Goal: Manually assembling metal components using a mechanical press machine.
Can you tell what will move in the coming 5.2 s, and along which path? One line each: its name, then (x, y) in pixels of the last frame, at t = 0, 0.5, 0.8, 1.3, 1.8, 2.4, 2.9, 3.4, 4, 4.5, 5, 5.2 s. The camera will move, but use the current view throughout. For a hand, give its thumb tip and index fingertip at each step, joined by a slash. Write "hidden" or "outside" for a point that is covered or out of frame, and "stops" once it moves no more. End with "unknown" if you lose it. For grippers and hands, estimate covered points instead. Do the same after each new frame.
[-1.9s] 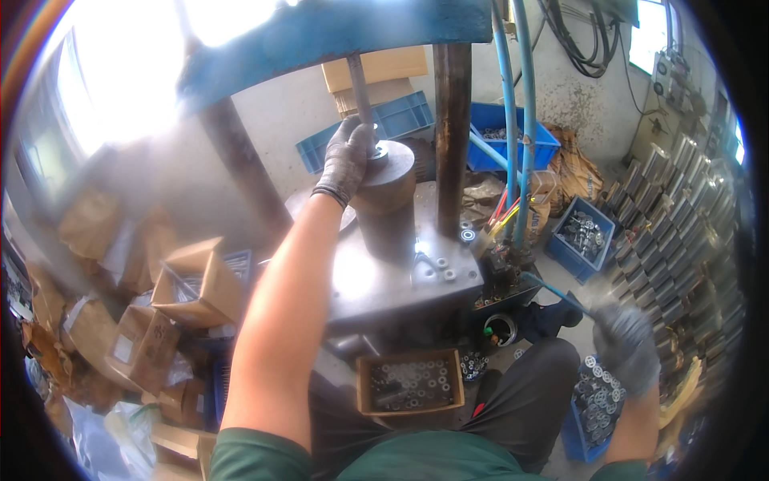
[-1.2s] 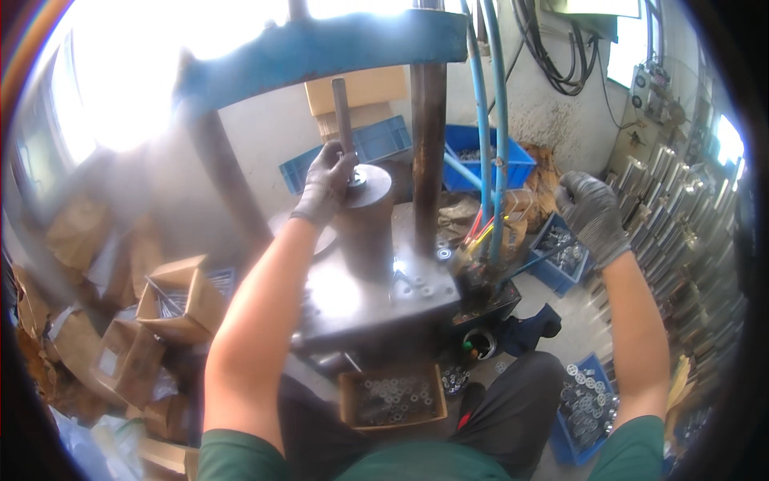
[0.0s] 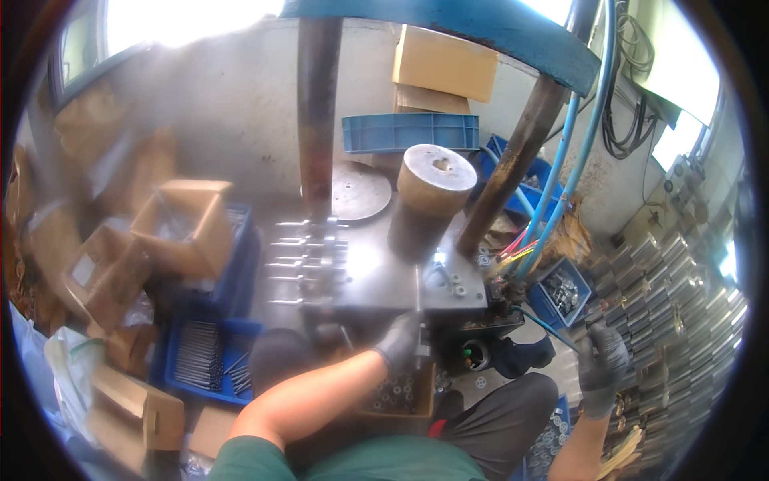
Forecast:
blue press lever with ball knob: (550, 331) (550, 331) (550, 333) (551, 332) (568, 344) stops
rotor and shaft assembly: (418, 348) (362, 326) (315, 304) (307, 288) (315, 288) (317, 284) (307, 294) stops
bunch of steel shafts: (238, 370) (238, 370) (238, 370) (238, 370) (238, 370) (238, 370) (238, 370) (238, 370) (244, 354) (243, 361) (230, 348) (219, 305)
left hand: (422, 310)/(430, 322) (422, 357)/(423, 347) (322, 289)/(326, 291) (293, 280)/(296, 285) (324, 301)/(313, 285) (332, 297)/(310, 282) (247, 291)/(238, 292) (257, 378)/(247, 372) (251, 370)/(251, 369) (250, 378)/(246, 375) (230, 363)/(224, 358) (222, 328)/(214, 316)
right hand: (588, 340)/(593, 331) (593, 347)/(596, 339) (592, 348)/(597, 338) (584, 355)/(587, 345) (479, 306)/(471, 295) (461, 296)/(465, 286) (460, 295)/(467, 288) (477, 290)/(479, 285) (486, 300)/(489, 292) stops

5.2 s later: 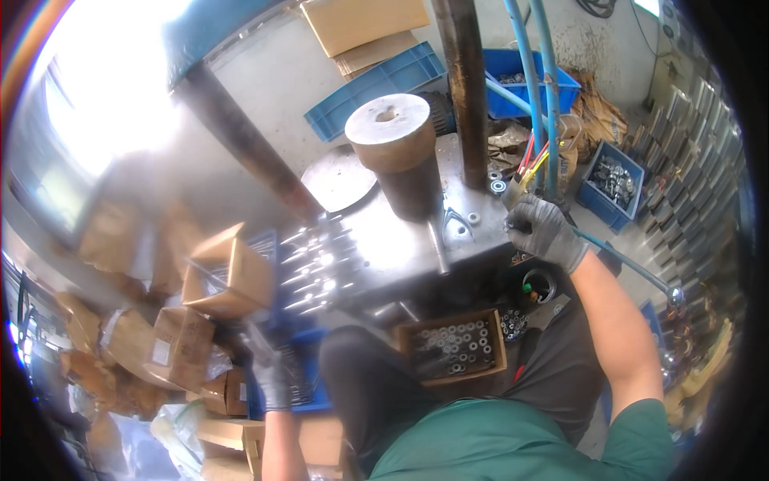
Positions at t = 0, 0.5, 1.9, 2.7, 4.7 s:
bunch of steel shafts: (257, 337) (363, 223) (394, 230) stops
steel shaft: hidden hidden hidden (452, 274) (489, 244)
small metal ring: hidden hidden (494, 229) (465, 232) (483, 214)
left hand: (281, 351)/(271, 343) (383, 252)/(379, 250) (383, 234)/(374, 219) (450, 249)/(452, 253) (480, 271)/(489, 264)
right hand: (514, 230)/(516, 222) (497, 238)/(499, 233) (502, 236)/(500, 225) (484, 219)/(479, 201) (501, 196)/(491, 190)

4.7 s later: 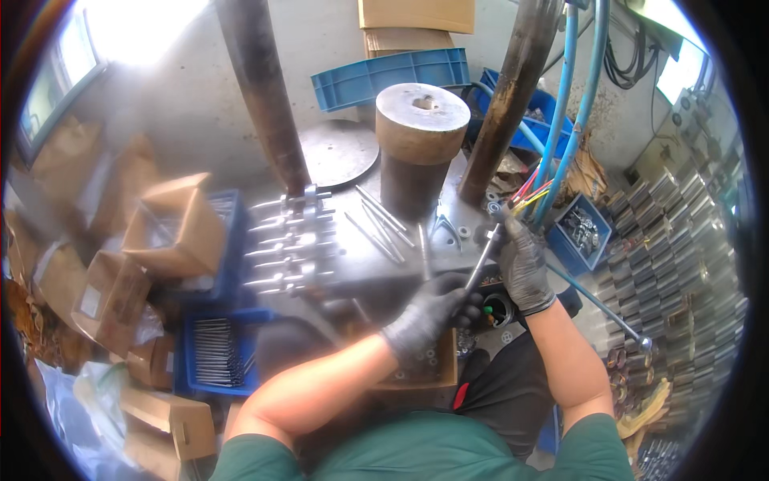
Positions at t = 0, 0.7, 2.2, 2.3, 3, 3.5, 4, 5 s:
left hand: (468, 286)/(473, 281) (469, 287)/(475, 279) (382, 232)/(376, 225) (376, 233)/(366, 230) (355, 215)/(341, 206) (347, 213)/(338, 209) (353, 217)/(343, 213) (484, 340)/(492, 317)
right hand: (509, 221)/(496, 212) (504, 226)/(484, 226) (537, 316)/(538, 318) (549, 333)/(543, 340) (572, 375)/(572, 367) (559, 357)/(556, 352) (559, 357)/(562, 356) (595, 385)/(604, 340)

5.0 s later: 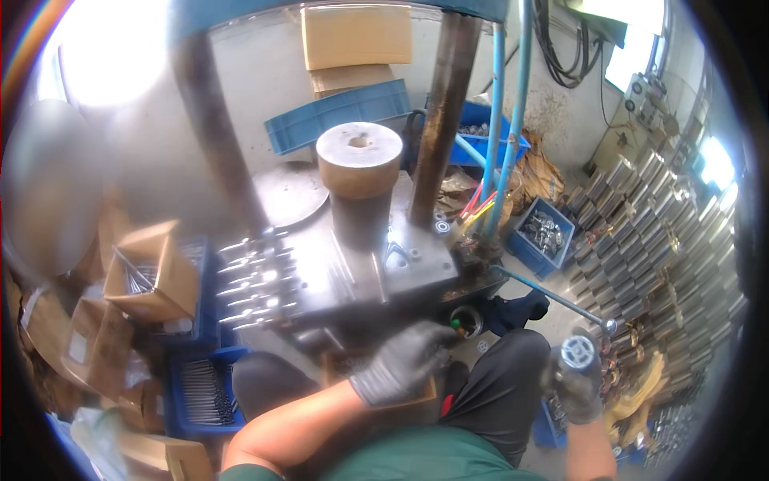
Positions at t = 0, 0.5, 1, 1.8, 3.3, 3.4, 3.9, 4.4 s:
blue press lever with ball knob: (553, 296) (553, 296) (553, 296) (553, 296) (544, 246) (543, 242) (538, 247) (535, 296)
steel pressing sleeve: (380, 278) (380, 278) (380, 278) (389, 275) (242, 89) (252, 79) (316, 54) (327, 49)
steel shaft: hidden (430, 316) (420, 318) (415, 314) (319, 119) (318, 117) (336, 118) (343, 127)
cylindrical metal rotor: (578, 355) (418, 277) (382, 186) (376, 136) (351, 142) stops
left hand: (444, 351)/(448, 330) (437, 332)/(438, 307) (439, 342)/(442, 331) (430, 331)/(429, 325) (321, 114)/(306, 94) (317, 111)/(307, 93) (342, 105)/(341, 93) (349, 109)/(344, 92)
right hand: (564, 375)/(567, 332) (411, 297)/(417, 262) (384, 207)/(391, 160) (370, 142)/(383, 119) (554, 183)/(567, 155) (543, 175)/(558, 144) (550, 183)/(556, 171) (551, 354)/(552, 331)

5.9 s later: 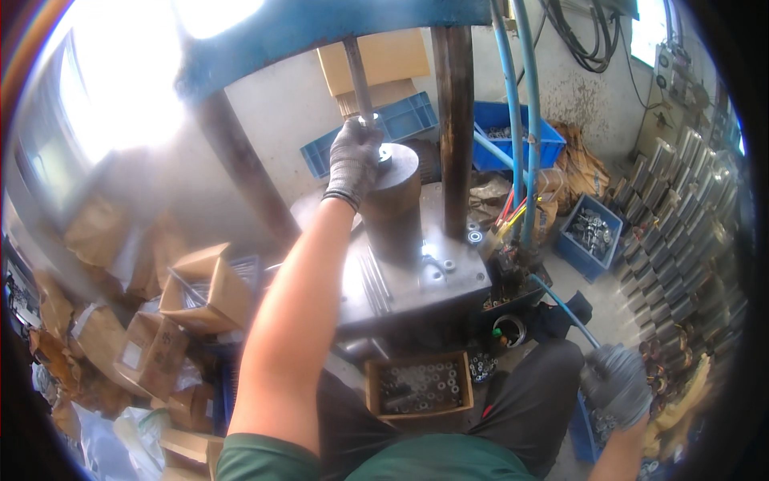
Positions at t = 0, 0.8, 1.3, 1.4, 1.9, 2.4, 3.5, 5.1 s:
blue press lever with ball knob: (565, 309) (565, 307) (563, 308) (563, 307) (564, 311) (565, 308) (570, 237) (572, 288)
steel pressing sleeve: (358, 76) (362, 73) (359, 77) (360, 78) (362, 86) (361, 88) (361, 86) (410, 289)
steel shaft: (371, 130) (373, 133) (372, 135) (373, 135) (375, 140) (374, 142) (377, 144) (377, 340)
cylindrical metal rotor: (382, 158) (383, 157) (381, 158) (382, 159) (382, 159) (381, 158) (381, 156) (400, 340)
left hand: (378, 130)/(373, 124) (370, 115)/(376, 124) (368, 117)/(377, 124) (368, 117)/(376, 123) (369, 125)/(376, 127) (369, 130)/(375, 131) (374, 127)/(377, 122) (395, 333)/(392, 318)
right hand: (587, 368)/(595, 362) (593, 371)/(594, 360) (588, 369)/(589, 356) (588, 369)/(589, 357) (586, 378)/(587, 368) (594, 364)/(591, 353) (583, 151)/(585, 149) (606, 278)/(609, 262)

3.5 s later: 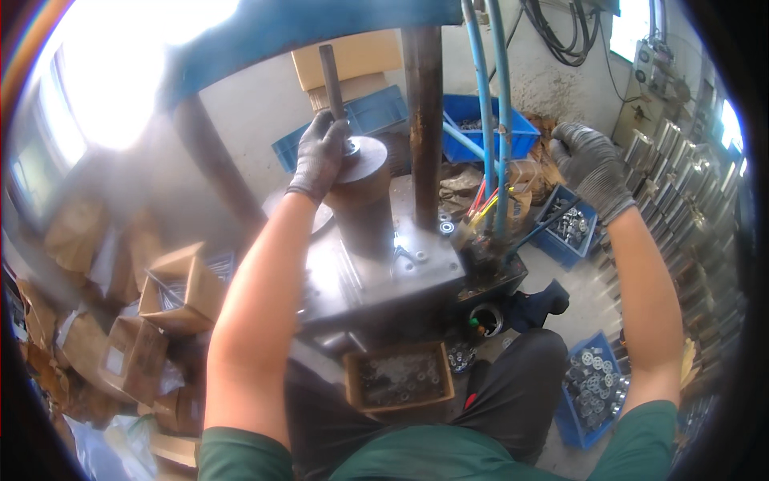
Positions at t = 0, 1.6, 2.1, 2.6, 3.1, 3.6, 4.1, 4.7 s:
blue press lever with ball knob: (543, 225) (547, 276) (539, 277) (527, 294) stops
steel pressing sleeve: (332, 81) (383, 282) stops
steel shaft: (345, 137) (349, 333) (248, 249) stops
cylindrical metal rotor: (350, 149) (373, 333) (269, 240) stops
steel shaft: hidden hidden hidden hidden (359, 266) (375, 282) (382, 308) (422, 310)
small metal ring: (421, 256) (421, 256) (421, 256) (421, 256) (421, 256) (428, 263) (425, 256) (404, 270)
left hand: (343, 121)/(347, 116) (370, 326)/(366, 311) (271, 255)/(272, 253) (342, 273)/(336, 259) (383, 309)/(374, 284) (386, 322)/(388, 304) (387, 333)/(392, 324) (431, 343)/(434, 333)
right hand: (555, 140)/(558, 138) (582, 266)/(585, 250) (577, 273)/(580, 255) (526, 322)/(525, 304) (443, 270)/(439, 257) (439, 270)/(442, 263) (446, 248)/(438, 241) (432, 270)/(423, 258)

